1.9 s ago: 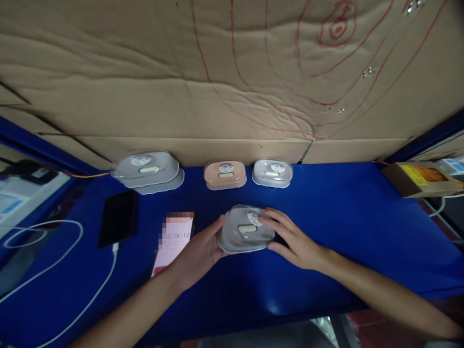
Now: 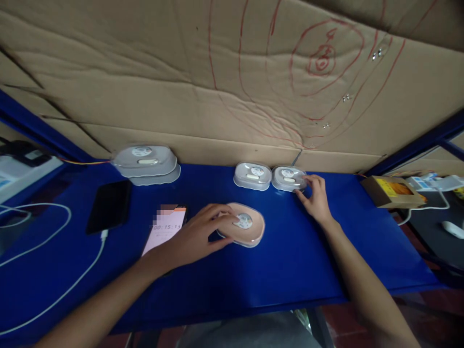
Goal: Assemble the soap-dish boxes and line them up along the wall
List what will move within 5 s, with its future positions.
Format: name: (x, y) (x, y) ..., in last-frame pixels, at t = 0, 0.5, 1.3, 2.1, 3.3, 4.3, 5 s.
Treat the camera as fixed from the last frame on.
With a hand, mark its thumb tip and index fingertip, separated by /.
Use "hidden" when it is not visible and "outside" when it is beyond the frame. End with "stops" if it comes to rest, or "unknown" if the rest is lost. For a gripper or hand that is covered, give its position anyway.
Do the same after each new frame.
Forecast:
gray slotted soap dish: (289, 180) (281, 178) (278, 184) (277, 183) (263, 175) stops
clear lid with round sticker: (289, 176) (281, 174) (279, 179) (277, 179) (263, 171) stops
peach slotted soap dish: (241, 225) (241, 228) (241, 228) (241, 228) (241, 231) (253, 224) (235, 265)
clear lid with round sticker: (243, 221) (242, 223) (242, 223) (242, 223) (243, 226) (255, 196) (255, 196)
cream soap dish base: hidden hidden hidden hidden hidden (238, 247) (221, 212)
left hand: (231, 236)/(240, 223) (223, 214)/(229, 200) (263, 198)/(270, 186) (263, 194)/(266, 184) (229, 251)/(236, 205) (234, 258)/(234, 221) (215, 196)/(217, 196)
right hand: (296, 189)/(302, 176) (289, 190)/(293, 177) (289, 191)/(292, 175) (284, 193)/(288, 176) (250, 259)/(244, 225) (260, 245)/(257, 229) (249, 283)/(243, 263)

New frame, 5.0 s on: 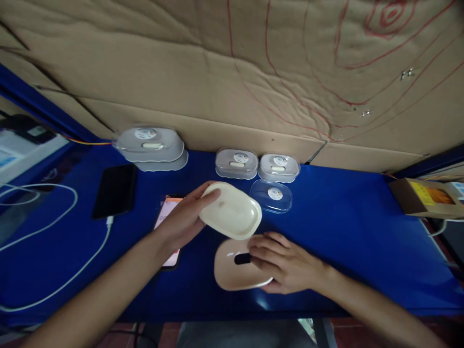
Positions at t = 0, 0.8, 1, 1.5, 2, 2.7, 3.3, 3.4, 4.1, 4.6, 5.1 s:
peach slotted soap dish: (242, 264) (253, 225) (252, 225) (235, 202) (247, 220) (246, 217) (248, 217) (247, 217) (253, 213) (259, 208) (263, 210)
clear lid with round sticker: (272, 195) (272, 195) (272, 195) (275, 198) (269, 197) (249, 213) (249, 213) (248, 213) (254, 210) (260, 205) (265, 207)
cream soap dish base: (231, 210) (253, 222) (253, 222) (235, 201) (248, 219) hidden hidden hidden hidden hidden hidden
left hand: (226, 191)/(227, 190) (239, 215)/(241, 207) (239, 216)/(240, 206) (215, 191)/(224, 187) (234, 204)/(246, 203) (240, 206)/(247, 201) (234, 201)/(249, 202) (236, 203)/(247, 202) (242, 209)/(246, 205) (242, 214)/(240, 195) (246, 239)/(249, 201)
right hand: (258, 286)/(252, 264) (263, 250)/(262, 229) (268, 245)/(262, 223) (273, 223)/(280, 194) (288, 213)/(279, 197) (268, 238)/(264, 218) (270, 237)/(261, 222) (270, 237)/(261, 223) (269, 232)/(263, 212) (274, 226)/(269, 205) (275, 230)/(271, 203)

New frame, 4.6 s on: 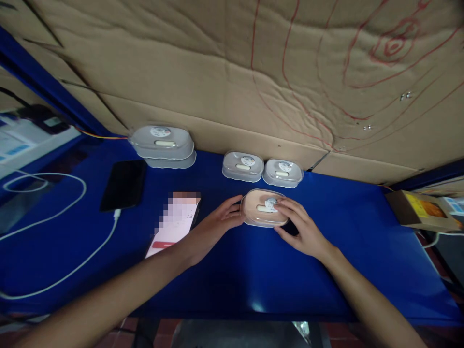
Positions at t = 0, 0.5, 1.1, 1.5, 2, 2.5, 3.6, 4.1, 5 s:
peach slotted soap dish: (264, 210) (267, 212) (305, 199) (323, 188) (306, 180) (286, 177) (282, 180) (284, 179) (285, 181)
clear lid with round sticker: (265, 206) (269, 208) (308, 196) (326, 184) (308, 176) (288, 173) (297, 187) (305, 204) (288, 180)
gray slotted soap dish: (243, 167) (243, 167) (243, 167) (240, 181) (263, 229) stops
clear lid with round sticker: (244, 162) (244, 162) (244, 162) (242, 177) (265, 225) stops
left hand: (249, 214)/(246, 196) (251, 239)/(255, 202) (244, 200)/(248, 176) (236, 197)/(235, 182) (247, 245)/(261, 229) (195, 214)/(185, 188) (268, 181)/(280, 166) (301, 209)/(312, 195) (279, 183)/(290, 178)
right hand: (277, 228)/(274, 207) (278, 232)/(276, 206) (315, 213)/(314, 193) (335, 198)/(336, 181) (314, 196)/(324, 175) (300, 202)/(309, 177) (289, 200)/(295, 183) (298, 203)/(318, 179) (306, 194)/(302, 195)

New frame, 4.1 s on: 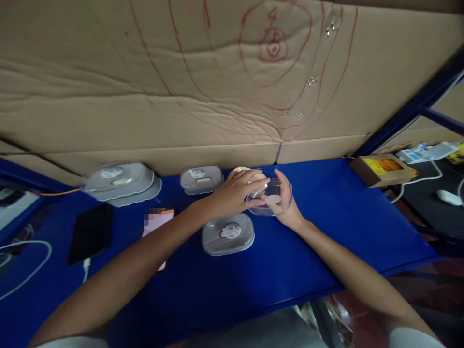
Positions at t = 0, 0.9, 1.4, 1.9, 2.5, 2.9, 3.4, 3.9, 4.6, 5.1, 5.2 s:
clear lid with round sticker: (270, 197) (254, 179) (250, 175) (248, 177) (241, 171) stops
gray slotted soap dish: (228, 235) (228, 235) (228, 235) (228, 235) (228, 235) (229, 235) (230, 249) (231, 239) (235, 232) (227, 275) (228, 258)
clear lid with round sticker: (229, 231) (229, 231) (229, 231) (229, 231) (229, 231) (230, 231) (238, 202) (231, 203) stops
cream soap dish base: hidden hidden hidden hidden hidden hidden (232, 247) (228, 242) (230, 312) (209, 215) (216, 222)
left hand: (265, 203)/(272, 187) (244, 184)/(254, 177) (247, 190)/(254, 168) unknown
right hand: (261, 198)/(274, 171) (269, 187)/(270, 188) (262, 198)/(264, 177) (262, 200)/(264, 176) (260, 198)/(255, 177) (242, 257)/(229, 227) (252, 216)/(247, 198) (245, 263)/(235, 241) (245, 256)/(242, 235) (245, 295)/(239, 270) (245, 281)/(238, 259)

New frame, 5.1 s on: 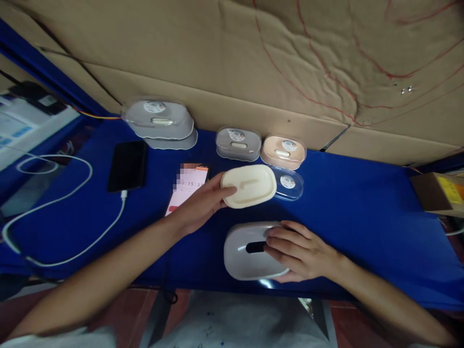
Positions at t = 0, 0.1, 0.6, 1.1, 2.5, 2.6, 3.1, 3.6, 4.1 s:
gray slotted soap dish: (256, 251) (262, 236) (266, 221) (263, 212) (260, 207) (259, 206) stops
clear lid with round sticker: (288, 184) (288, 184) (288, 184) (288, 184) (264, 204) (263, 203) (261, 204) (265, 205) (260, 207)
cream soap dish base: (249, 186) (255, 196) (266, 217) (264, 210) hidden hidden hidden hidden hidden
left hand: (243, 189)/(245, 177) (247, 195)/(251, 186) (246, 193)/(265, 201) (248, 195)/(259, 197) (239, 186)/(258, 192) (243, 191)/(256, 191) (241, 190)/(254, 191) (239, 181)/(259, 192) (245, 197)/(253, 191)
right hand: (270, 275)/(266, 249) (274, 263)/(270, 240) (275, 246)/(273, 222) (277, 242)/(276, 213) (279, 230)/(283, 204) (277, 231)/(280, 207) (275, 232)/(280, 200) (271, 236)/(283, 189) (271, 237)/(282, 191)

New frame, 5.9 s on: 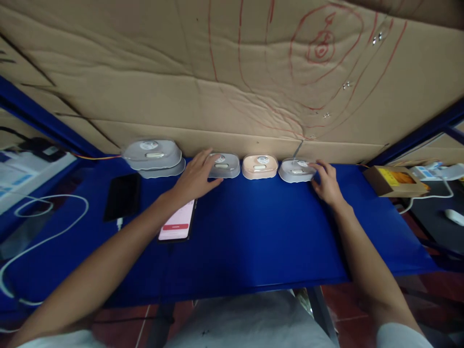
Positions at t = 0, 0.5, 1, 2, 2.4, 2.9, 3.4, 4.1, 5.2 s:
gray slotted soap dish: (223, 166) (225, 185) (244, 227) (242, 225) (247, 222) (260, 219) (239, 249) (243, 221) (238, 213)
clear lid with round sticker: (223, 161) (225, 181) (244, 219) (253, 185) stops
gray slotted soap dish: (297, 172) (290, 168) stops
clear lid with round sticker: (299, 167) (292, 164) stops
cream soap dish base: hidden hidden hidden (242, 227) (245, 229) (224, 204) (233, 200) (243, 221) (240, 214)
left hand: (221, 179)/(221, 157) (226, 201)/(227, 177) (240, 253)/(246, 208) (239, 252)/(244, 204) (243, 258)/(244, 201) (223, 207)/(216, 182) (221, 193)/(231, 194) (232, 213)/(242, 208) (229, 215)/(237, 202)
right hand: (312, 179)/(307, 165) (297, 182)/(301, 163) (255, 247)/(246, 221) (254, 261)/(245, 231) (256, 248)/(251, 228) (270, 244)/(266, 224) (255, 271)/(249, 248) (259, 255)/(253, 218) (261, 236)/(264, 203)

